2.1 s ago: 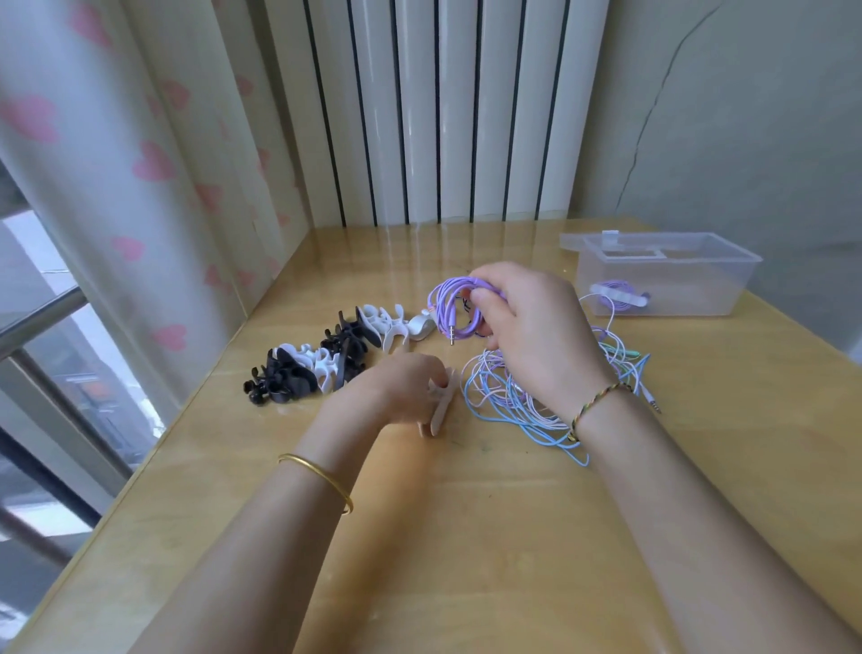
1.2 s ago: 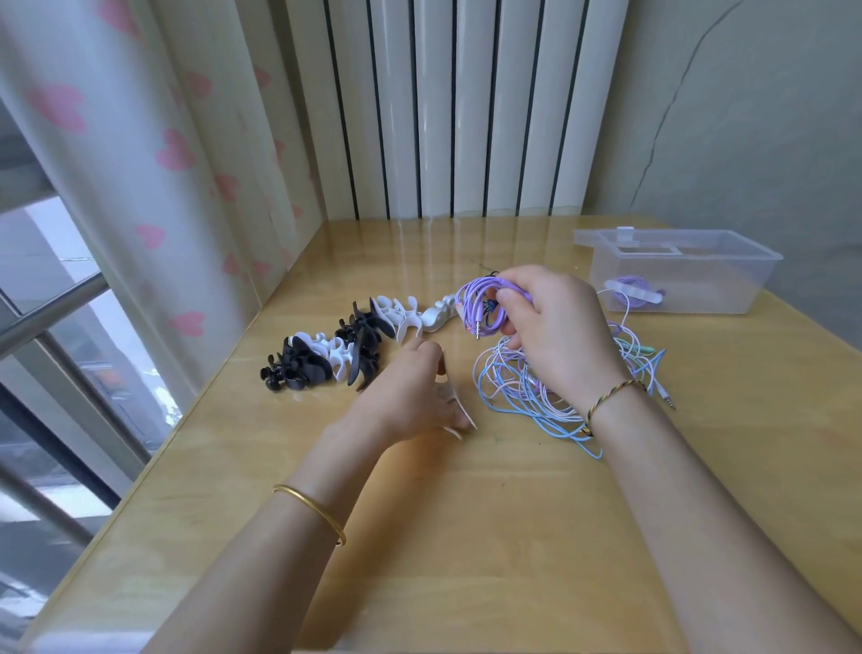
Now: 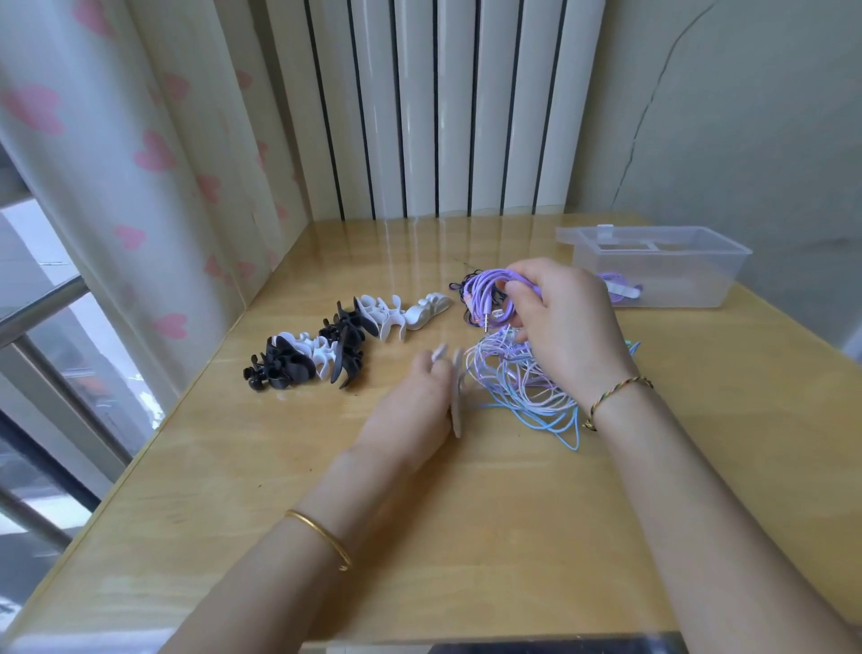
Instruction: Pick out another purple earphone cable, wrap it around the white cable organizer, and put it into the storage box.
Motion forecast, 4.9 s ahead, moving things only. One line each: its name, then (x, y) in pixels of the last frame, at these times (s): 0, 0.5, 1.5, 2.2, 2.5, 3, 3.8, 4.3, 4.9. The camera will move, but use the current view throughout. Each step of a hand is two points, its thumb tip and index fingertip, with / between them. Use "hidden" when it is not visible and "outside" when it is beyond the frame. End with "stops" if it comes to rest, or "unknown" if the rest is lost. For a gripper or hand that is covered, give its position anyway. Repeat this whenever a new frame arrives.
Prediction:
coiled purple earphones: (489, 297) (489, 259) (530, 254) (572, 259) (585, 260) (567, 266) (590, 252) (579, 257) (605, 240)
white cable organizer: (455, 391) (461, 302) (517, 312) (537, 286) (549, 276) (538, 296) (529, 280) (539, 284) (538, 290)
left hand: (443, 407)/(445, 378) (490, 320)/(458, 275) (564, 345)/(511, 340) (540, 293)/(544, 267) (541, 310)/(562, 262) (528, 321)/(535, 260) (542, 288)/(519, 256) (550, 318)/(533, 262) (565, 306)/(539, 278)
right hand: (517, 276)/(506, 290) (514, 255)/(485, 264) (564, 238)/(548, 244) (569, 267)/(557, 272) (569, 264)/(565, 264) (547, 273)/(550, 280) (579, 260)/(559, 255) (575, 266)/(557, 265) (602, 246)/(587, 242)

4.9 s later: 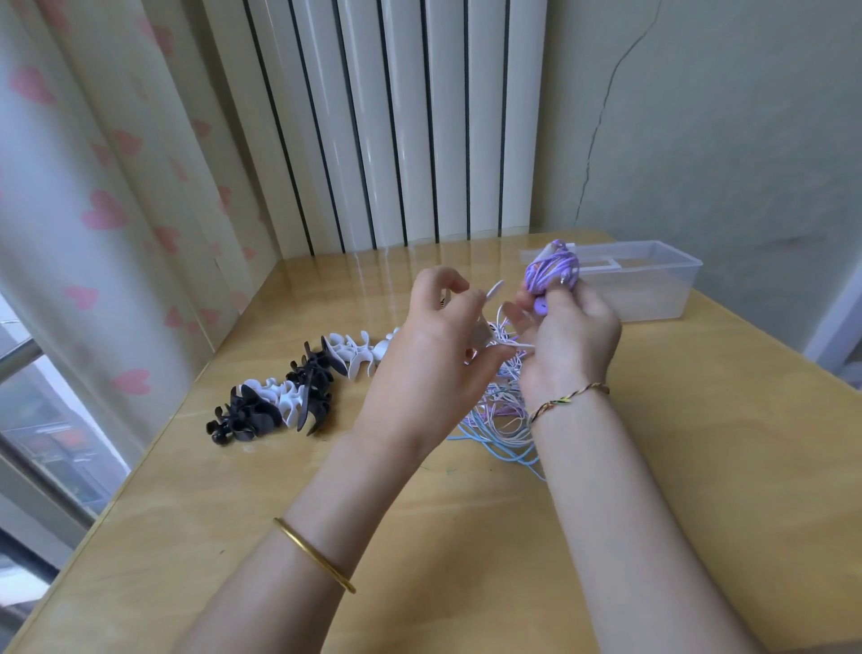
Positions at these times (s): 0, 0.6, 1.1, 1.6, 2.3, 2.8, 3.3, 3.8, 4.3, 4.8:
coiled purple earphones: (551, 271) (513, 268) (510, 275) (519, 269) (510, 274) (508, 283) (514, 290) (518, 277) (511, 273) (539, 275)
white cable organizer: (488, 326) (496, 330) (498, 321) (493, 302) (508, 331) (509, 326) (503, 322) (498, 315) (489, 307) (465, 282)
left hand: (515, 341)/(489, 314) (522, 346)/(493, 319) (512, 318)/(488, 295) (496, 297)/(486, 301) (514, 324)/(496, 335) (511, 318)/(489, 331) (538, 344)/(503, 303) (524, 318)/(494, 304) (513, 297)/(485, 294) (492, 270)/(454, 276)
right hand: (550, 276)/(532, 274) (541, 269)/(520, 262) (534, 284)/(518, 265) (533, 277)/(510, 258) (543, 277)/(529, 276) (521, 288)/(497, 272) (525, 293)/(498, 275) (536, 286)/(515, 266) (530, 280)/(504, 263) (568, 275)/(550, 283)

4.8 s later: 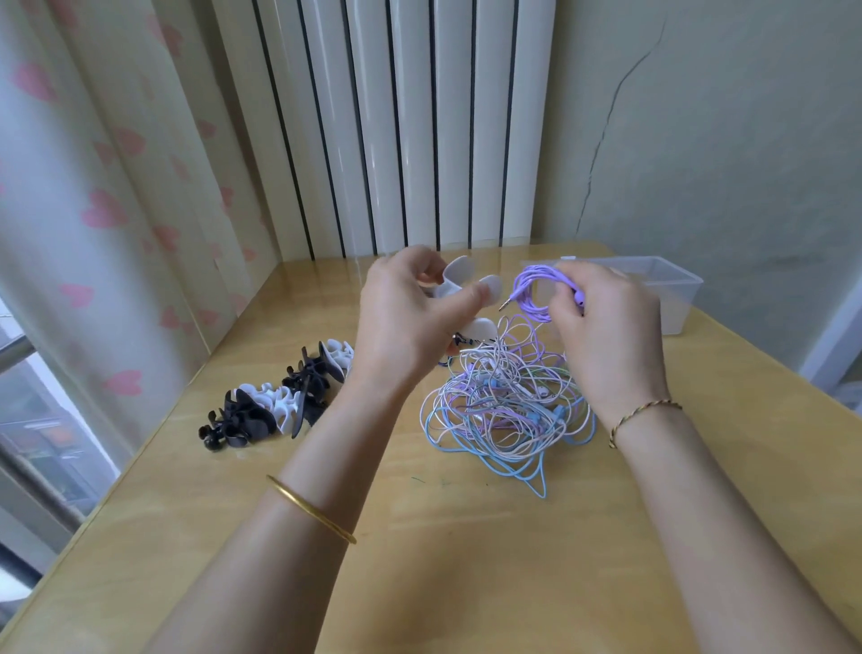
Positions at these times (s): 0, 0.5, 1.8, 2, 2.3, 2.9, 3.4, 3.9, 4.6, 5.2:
coiled purple earphones: (541, 289) (522, 288) (529, 299) (534, 304) (535, 299) (536, 290) (524, 310) (526, 309) (494, 320) (489, 318)
white cable organizer: (467, 294) (507, 333) (505, 316) (508, 318) (505, 316) (504, 309) (499, 307) (501, 304) (514, 305) (509, 308)
left hand: (495, 283)/(456, 288) (525, 328)/(499, 316) (526, 326)/(502, 309) (527, 327)/(504, 306) (526, 319)/(498, 311) (519, 305)/(500, 305) (511, 318)/(499, 311) (518, 321)/(492, 295) (526, 290)/(501, 279) (481, 305)/(487, 279)
right hand: (571, 290)/(552, 297) (536, 289)/(508, 274) (518, 316)/(506, 275) (518, 320)/(508, 288) (520, 314)/(515, 298) (526, 298)/(515, 277) (528, 301)/(509, 291) (523, 300)/(512, 285) (506, 312)/(503, 291) (501, 320)/(507, 293)

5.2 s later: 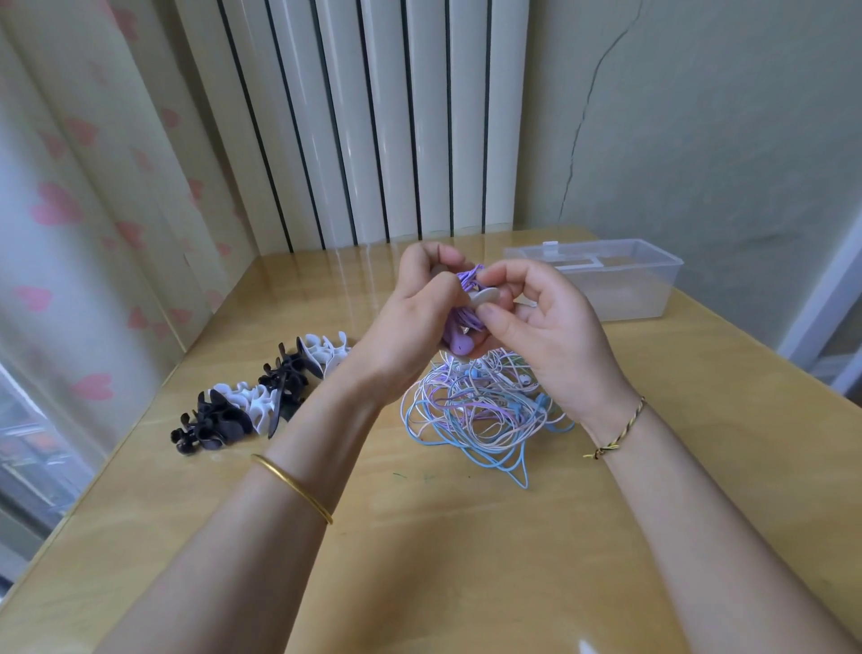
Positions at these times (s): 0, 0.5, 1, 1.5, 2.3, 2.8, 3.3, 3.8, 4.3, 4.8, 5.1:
coiled purple earphones: (463, 307) (464, 296) (476, 295) (469, 292) (482, 297) (472, 297) (488, 286) (485, 288) (478, 287) (476, 285) (509, 281)
white cable organizer: (483, 297) (480, 295) (482, 311) (472, 317) (487, 323) (472, 308) (479, 283) (485, 294) (479, 290) (488, 289) (513, 274)
left hand: (454, 294)/(460, 267) (456, 281)/(454, 256) (458, 282)/(457, 274) (454, 275)/(456, 274) (463, 290)/(471, 279) (452, 282)/(443, 264) (473, 278)/(479, 279) (473, 275)/(473, 263) (475, 277)/(463, 253) (466, 280)/(484, 264) (489, 272)/(497, 247)
right hand: (476, 310)/(481, 281) (474, 310)/(481, 279) (492, 290)/(472, 270) (479, 301)/(460, 279) (482, 298)/(485, 273) (477, 316)/(474, 275) (496, 298)/(483, 267) (489, 292)/(486, 267) (477, 302)/(482, 274) (497, 288)/(491, 237) (524, 255)/(548, 230)

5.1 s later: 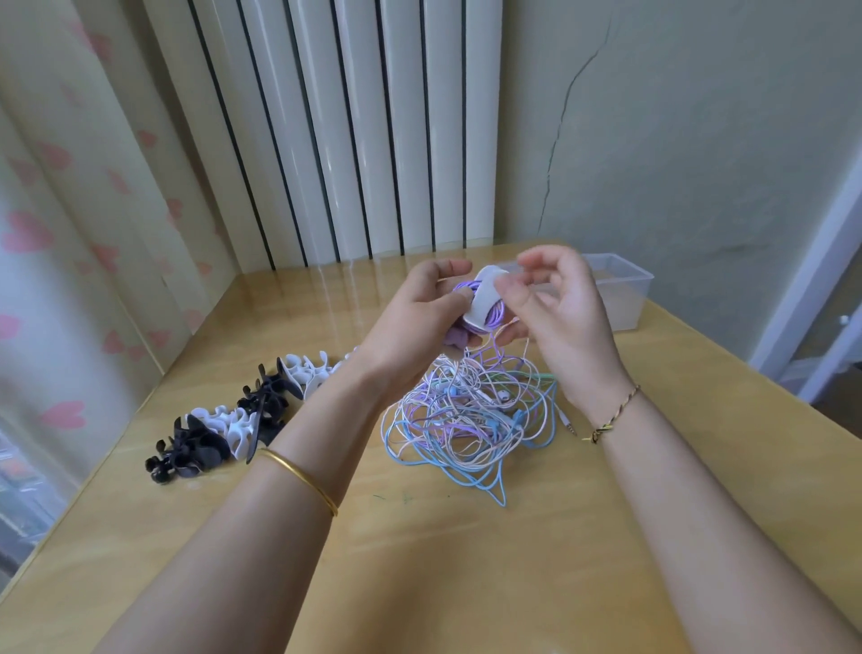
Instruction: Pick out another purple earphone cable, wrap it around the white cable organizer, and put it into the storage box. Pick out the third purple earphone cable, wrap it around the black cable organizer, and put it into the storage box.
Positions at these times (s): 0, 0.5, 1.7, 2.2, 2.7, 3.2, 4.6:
coiled purple earphones: (480, 305) (522, 287) (604, 253) (598, 238) (541, 283) (533, 301) (533, 301)
white cable organizer: (485, 297) (525, 288) (601, 250) (595, 237) (534, 289) (532, 301) (532, 301)
loose purple earphone cable: hidden hidden (482, 357) (482, 357) (482, 357) (482, 357) (540, 289)
tangled pile of pastel earphones: (467, 417) (467, 417) (467, 417) (467, 417) (467, 417) (467, 417) (462, 396)
left hand: (462, 294)/(470, 269) (490, 261)/(523, 270) (570, 240)/(560, 232) (570, 231)/(563, 238) (501, 260)/(498, 270) (486, 284)/(487, 289) (417, 337)/(415, 340)
right hand: (494, 278)/(517, 253) (553, 270)/(560, 279) (612, 264)/(606, 260) (594, 244)/(593, 240) (546, 285)/(541, 280) (551, 248)/(532, 250) (559, 273)/(563, 284)

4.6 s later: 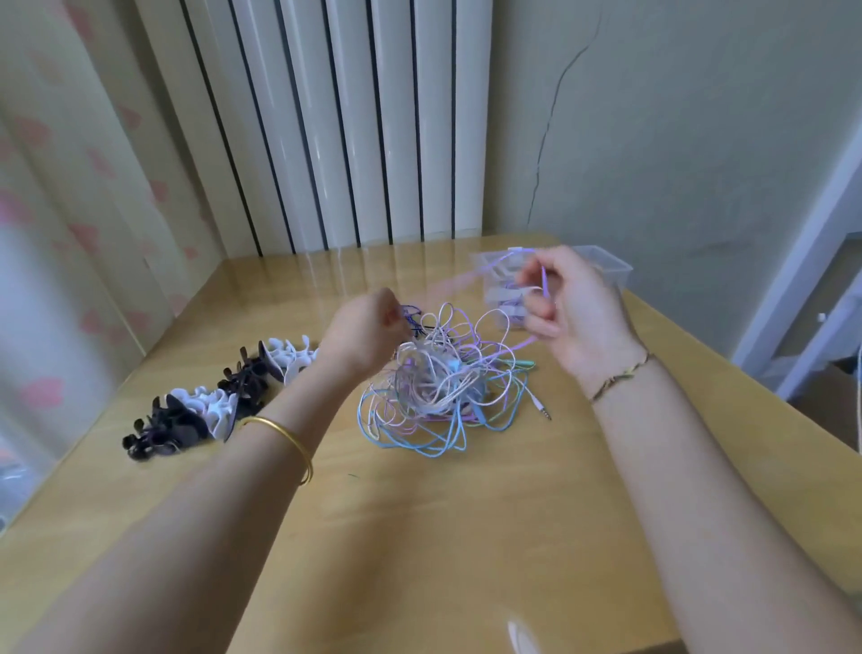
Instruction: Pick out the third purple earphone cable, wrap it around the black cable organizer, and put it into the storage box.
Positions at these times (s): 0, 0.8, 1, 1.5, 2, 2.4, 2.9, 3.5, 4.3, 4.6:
loose purple earphone cable: (519, 276) (511, 313) (477, 357) (513, 287) (483, 332) (483, 288) (478, 290) (517, 269) (491, 237) (475, 257)
left hand: (396, 320)/(394, 323) (425, 351)/(423, 349) (434, 331)/(432, 327) (444, 349)/(439, 329) (429, 338)/(422, 339) (437, 332)/(421, 355) (434, 303)/(451, 300) (446, 350)/(447, 346) (414, 327)/(423, 308) (439, 320)/(447, 317)
right hand: (533, 258)/(535, 268) (530, 228)/(532, 245) (458, 355)/(464, 359) (535, 234)/(535, 249) (479, 322)/(474, 328) (454, 274)/(450, 271) (450, 261)/(451, 262) (495, 210)/(496, 207) (478, 209)/(473, 212) (456, 238)/(446, 240)

